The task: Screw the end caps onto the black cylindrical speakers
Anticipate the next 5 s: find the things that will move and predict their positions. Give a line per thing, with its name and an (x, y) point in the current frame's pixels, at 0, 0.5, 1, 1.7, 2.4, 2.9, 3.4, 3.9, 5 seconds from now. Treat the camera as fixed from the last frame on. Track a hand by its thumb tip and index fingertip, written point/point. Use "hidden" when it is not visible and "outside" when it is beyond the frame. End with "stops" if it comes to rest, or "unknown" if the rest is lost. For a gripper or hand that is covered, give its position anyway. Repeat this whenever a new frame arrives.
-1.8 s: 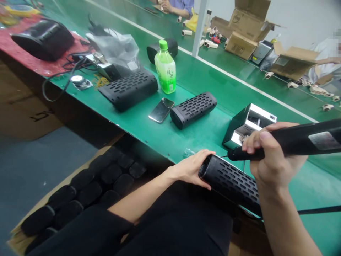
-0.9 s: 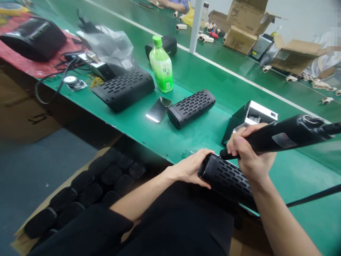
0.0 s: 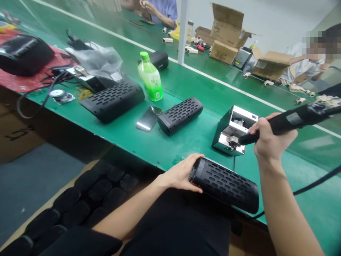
black electric screwdriver: (288, 122) (288, 149) (283, 159) (280, 162) (271, 160) (283, 128) (291, 148) (299, 167) (305, 172)
left hand: (204, 196)/(204, 157) (203, 197)/(204, 159) (202, 198)/(203, 160) (203, 198)/(203, 160) (204, 198)/(204, 159) (204, 197)/(204, 159) (214, 204)/(218, 157) (205, 191)/(205, 153) (204, 195)/(205, 157)
right hand: (257, 120)/(263, 123) (265, 138)/(277, 137) (257, 150)/(270, 150) (249, 153)/(262, 155) (246, 154)/(255, 158) (261, 119)/(273, 124) unknown

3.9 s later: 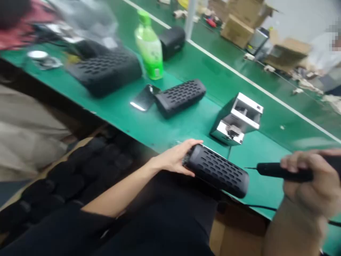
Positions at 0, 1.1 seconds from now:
black electric screwdriver: (304, 169) (310, 175)
right hand: (307, 165)/(334, 164) (290, 159)/(309, 163)

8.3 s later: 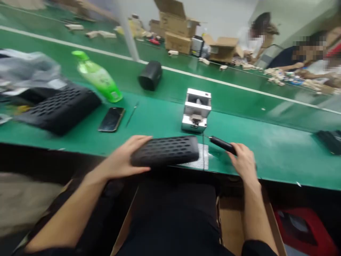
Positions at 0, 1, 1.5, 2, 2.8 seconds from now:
black electric screwdriver: (229, 148) (215, 184) (213, 135) (211, 93) (174, 108)
black perforated cylindrical speaker: (165, 151) (189, 152) (187, 151) (186, 149) (185, 149)
left hand: (148, 166)/(151, 141) (219, 196)/(230, 183) (179, 164)/(170, 128) (174, 164)/(170, 137) (174, 166)/(170, 137)

